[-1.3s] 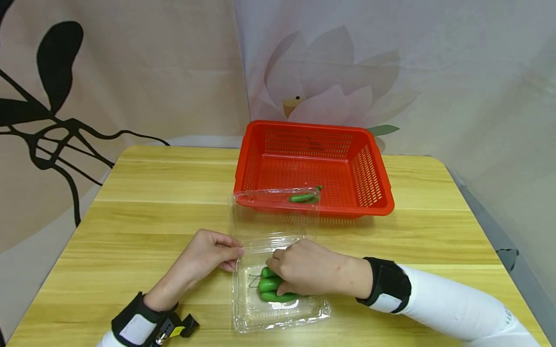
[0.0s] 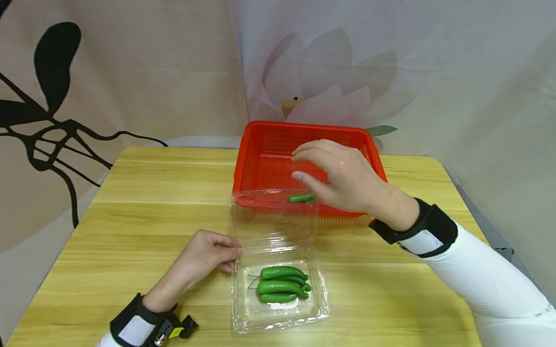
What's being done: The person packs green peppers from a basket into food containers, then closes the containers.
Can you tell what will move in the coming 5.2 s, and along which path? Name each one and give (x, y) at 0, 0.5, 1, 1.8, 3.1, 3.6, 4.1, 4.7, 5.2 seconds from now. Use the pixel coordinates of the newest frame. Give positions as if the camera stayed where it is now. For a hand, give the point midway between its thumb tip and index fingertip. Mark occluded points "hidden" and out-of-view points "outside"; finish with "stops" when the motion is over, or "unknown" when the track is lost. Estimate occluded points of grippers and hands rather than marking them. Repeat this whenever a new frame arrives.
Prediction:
green pepper: (301, 199) (301, 199) (301, 199) (301, 199) (301, 161) (309, 150) (316, 151) (305, 193) (283, 242)
right hand: (291, 170) (297, 161) (301, 179) (301, 192) (304, 171) (315, 159) (315, 160) (305, 200) (284, 246)

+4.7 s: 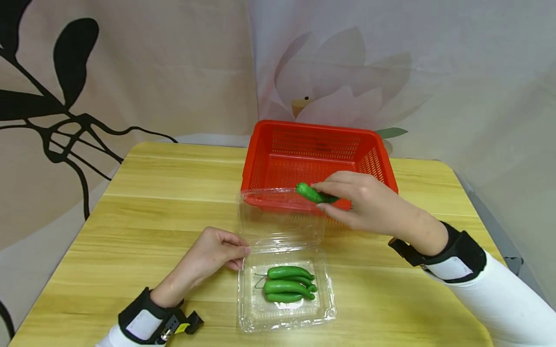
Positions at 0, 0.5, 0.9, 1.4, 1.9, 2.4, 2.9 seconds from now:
green pepper: (314, 195) (291, 242) (281, 275) (279, 300) (277, 306) (280, 309) (287, 309)
right hand: (314, 202) (292, 247) (282, 280) (287, 304) (286, 311) (284, 310) (277, 295)

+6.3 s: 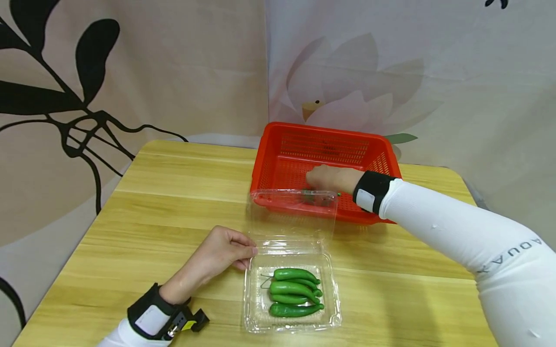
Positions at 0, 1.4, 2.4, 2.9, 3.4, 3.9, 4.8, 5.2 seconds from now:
green pepper: hidden (329, 201) (296, 297) (290, 307) (290, 305) (310, 304) stops

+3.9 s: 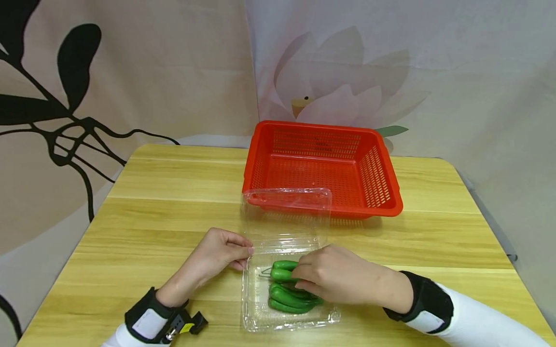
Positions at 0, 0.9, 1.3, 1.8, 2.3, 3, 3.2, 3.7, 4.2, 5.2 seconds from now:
clear plastic clamshell container: (288, 260) (291, 258) (294, 257) (301, 254) (307, 253) (310, 256) stops
left hand: (250, 251) (253, 248) (257, 245) (263, 242) (268, 239) (269, 231) (269, 230) (267, 226) (263, 249) (269, 280)
right hand: (292, 285) (324, 222) (337, 195) (343, 196) (352, 204) (360, 225) (363, 233) (366, 254) (363, 272) (356, 283)

